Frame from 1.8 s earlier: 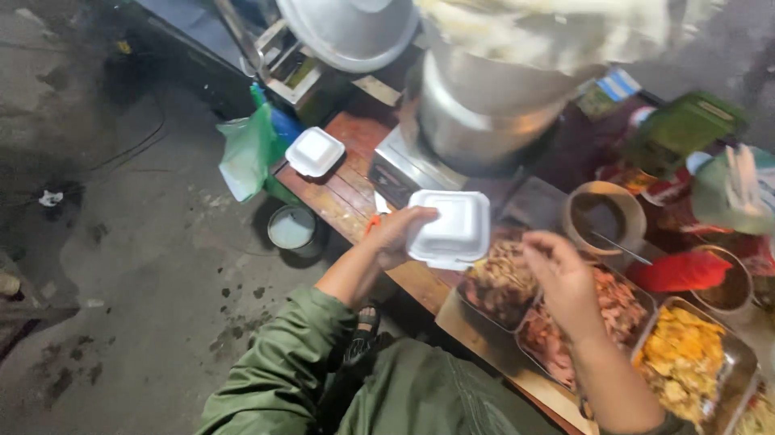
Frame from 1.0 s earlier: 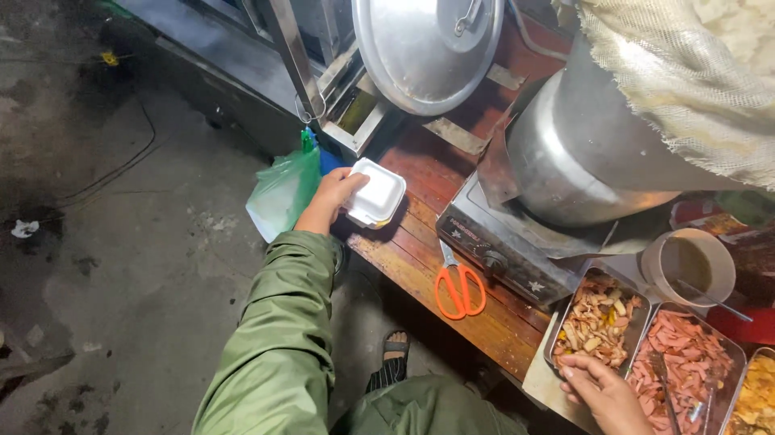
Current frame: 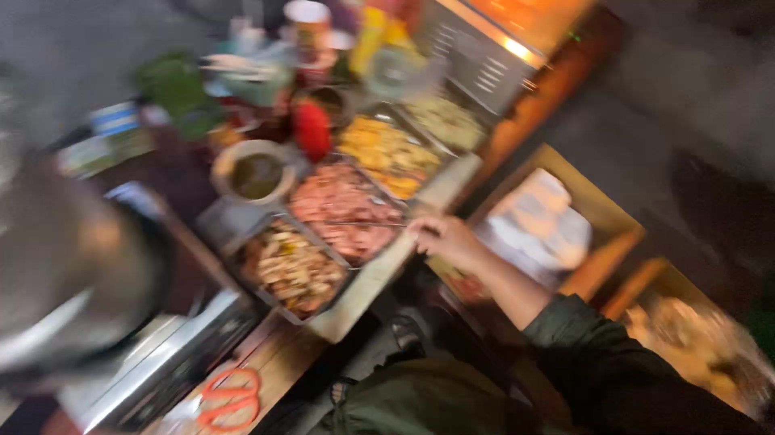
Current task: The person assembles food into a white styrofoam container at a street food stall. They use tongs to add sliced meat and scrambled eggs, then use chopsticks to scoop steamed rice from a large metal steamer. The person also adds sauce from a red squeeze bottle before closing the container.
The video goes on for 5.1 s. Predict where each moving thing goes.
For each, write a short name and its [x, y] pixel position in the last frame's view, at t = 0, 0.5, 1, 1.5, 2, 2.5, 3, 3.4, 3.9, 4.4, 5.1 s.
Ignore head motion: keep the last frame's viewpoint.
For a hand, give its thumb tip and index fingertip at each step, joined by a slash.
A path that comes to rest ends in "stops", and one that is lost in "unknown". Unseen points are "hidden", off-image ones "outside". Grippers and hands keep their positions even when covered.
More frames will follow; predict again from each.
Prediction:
open white styrofoam container: [533, 208] [534, 212] [543, 204] [432, 88] [47, 131] [28, 165] outside hidden hidden hidden hidden
right hand: [416, 239]/[409, 231] [537, 230]/[546, 237] [564, 229]/[565, 231] [470, 143]/[474, 133] [213, 167]/[211, 152] [169, 177]/[170, 162] outside outside outside outside outside

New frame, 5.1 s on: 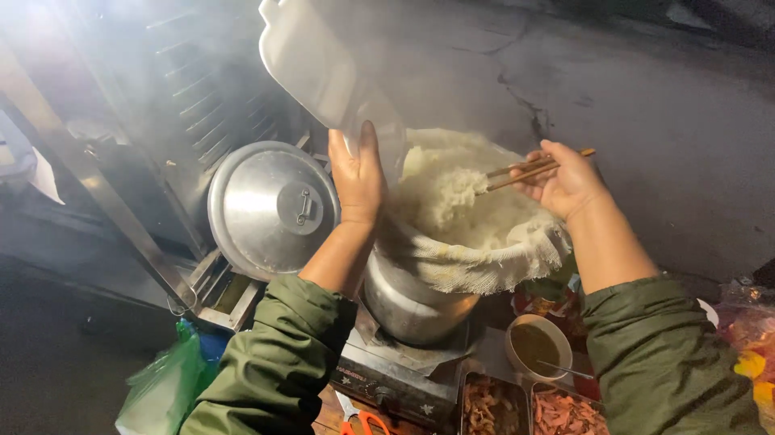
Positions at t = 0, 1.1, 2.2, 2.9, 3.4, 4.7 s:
open white styrofoam container: [343, 99] [398, 129] [344, 141] [356, 143] [355, 145] [376, 148]
pair of wooden chopsticks: [536, 169] [623, 83] [588, 165] [639, 181] [555, 262] [555, 262]
left hand: [371, 133]/[352, 114] [442, 149]/[405, 115] [384, 116]/[353, 137] [388, 142]/[388, 131] [379, 141]/[379, 124] [394, 170]/[400, 150]
right hand: [542, 140]/[531, 159] [629, 12]/[589, 62] [623, 128]/[589, 149] [651, 115]/[610, 150] [542, 166]/[570, 127] [465, 113]/[462, 107]

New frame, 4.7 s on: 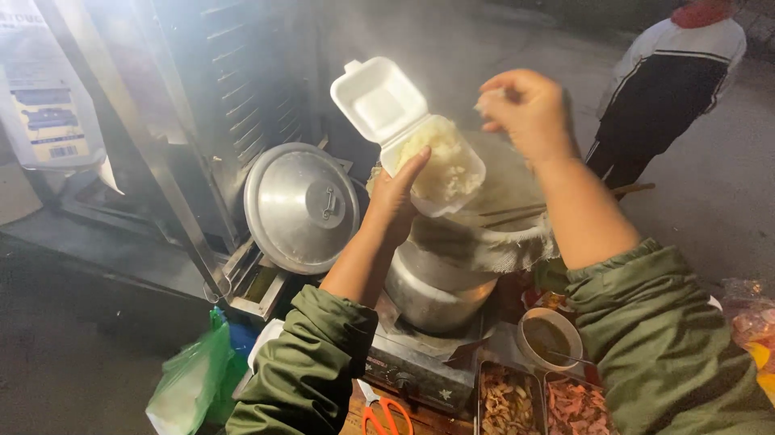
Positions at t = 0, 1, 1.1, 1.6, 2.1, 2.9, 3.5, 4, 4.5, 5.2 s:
open white styrofoam container: [408, 134] [366, 131] [370, 132] [399, 147] [414, 144] [429, 164] [399, 158] [481, 193] [620, 432] outside
left hand: [426, 151]/[427, 137] [357, 126]/[375, 124] [361, 126]/[384, 123] [377, 127]/[392, 143] [414, 145]/[427, 141] [405, 160]/[412, 141] [445, 180]/[418, 157] [480, 231]/[503, 210] [611, 430]/outside outside
right hand: [485, 104]/[483, 99] [495, 155]/[495, 144] [489, 146]/[487, 130] [456, 158]/[455, 128] [554, 130]/[560, 117] [553, 129]/[550, 114] [469, 220]/[470, 186] [534, 273]/[548, 223] outside [629, 430]/[618, 425]

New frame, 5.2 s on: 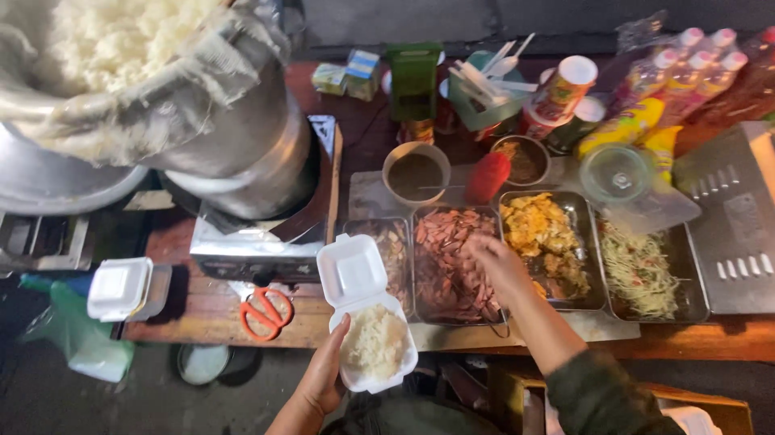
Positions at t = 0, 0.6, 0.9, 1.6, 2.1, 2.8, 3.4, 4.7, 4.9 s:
open white styrofoam container: [364, 312] [357, 317] [376, 295] [385, 236] [386, 230] [364, 278] [357, 287] [371, 289] [369, 293]
metal spoon: [438, 187] [435, 183] [436, 187] [443, 219] [448, 234] [444, 195] stops
metal tongs: [490, 312] [490, 312] [490, 312] [490, 312] [490, 312] [490, 312] [490, 312] [475, 263] [464, 254]
left hand: [347, 318]/[372, 320] [340, 323]/[367, 322] [361, 299]/[386, 302] [361, 226]/[386, 241] [360, 223]/[389, 236] [343, 274]/[375, 284] [333, 291]/[368, 291] [347, 293]/[378, 296] [346, 295]/[374, 296]
right hand: [471, 245]/[468, 241] [445, 176]/[441, 175] [456, 181]/[446, 182] [491, 203]/[478, 205] [496, 222]/[484, 224] [523, 269]/[522, 262] [491, 346]/[486, 340] [494, 295]/[506, 267] [481, 278]/[481, 260]

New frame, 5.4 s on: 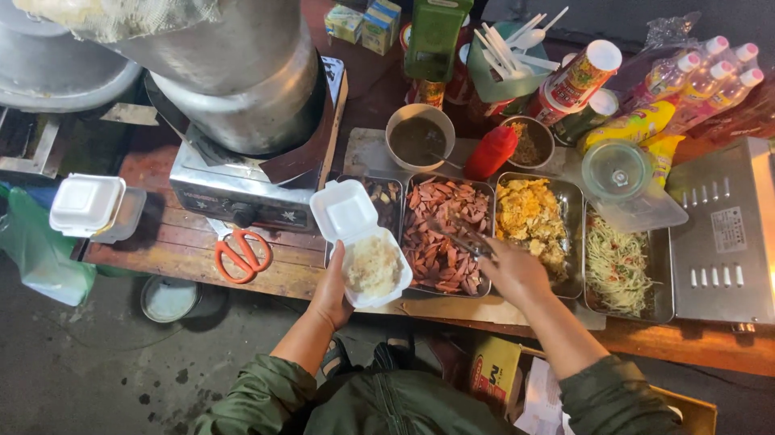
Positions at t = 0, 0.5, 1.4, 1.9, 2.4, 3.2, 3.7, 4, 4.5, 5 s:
open white styrofoam container: [360, 242] [367, 234] [374, 228] [381, 226] [402, 203] [401, 201] [379, 212] [381, 214] [396, 210] [373, 220]
metal tongs: [464, 239] [481, 245] [459, 255] [493, 248] [466, 248] [481, 237] [496, 254] [486, 238] [469, 246] [480, 241]
left hand: [338, 238]/[364, 246] [350, 230]/[373, 243] [357, 225]/[374, 238] [367, 220]/[388, 234] [402, 204]/[411, 203] [410, 220]/[404, 202] [348, 209]/[373, 206] [349, 216]/[375, 217] [371, 199]/[388, 203] [353, 210]/[370, 218]
right hand: [479, 265]/[482, 244] [497, 274]/[493, 256] [476, 276]/[483, 255] [522, 278]/[515, 258] [501, 283]/[495, 260] [515, 274]/[507, 252] [515, 279]/[509, 262] [500, 267]/[498, 252] [502, 278]/[493, 252] [500, 266]/[499, 251]

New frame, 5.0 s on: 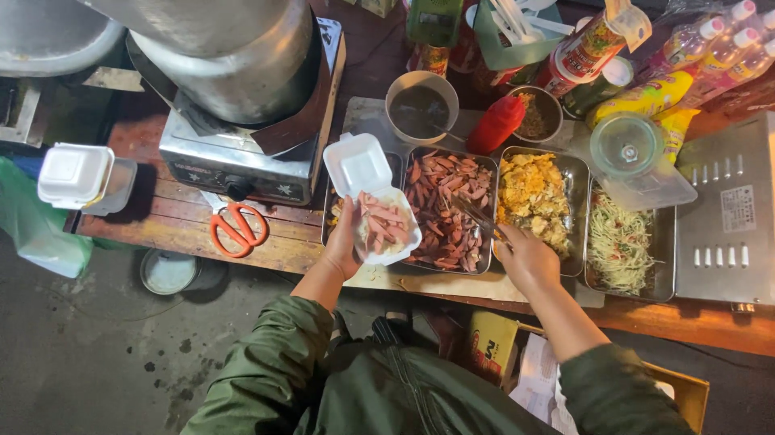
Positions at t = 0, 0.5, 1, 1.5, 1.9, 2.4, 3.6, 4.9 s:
open white styrofoam container: [371, 197] [373, 185] [365, 188] [366, 191] [379, 187] [367, 196] [381, 185] [390, 158]
metal tongs: [482, 220] [474, 222] [504, 221] [497, 219] [477, 216] [480, 224] [481, 212] hidden
left hand: [350, 186]/[368, 195] [352, 179]/[369, 178] [340, 184]/[368, 187] [340, 187]/[371, 191] [352, 186]/[369, 186] [345, 191]/[360, 193] [352, 183]/[383, 195] [372, 153]/[388, 155]
right hand: [501, 246]/[501, 230] [513, 261]/[506, 238] [519, 255]/[518, 234] [512, 250]/[511, 232] [510, 260]/[503, 233] [494, 248]/[495, 234] [486, 243]/[501, 227] [476, 177]/[482, 145]

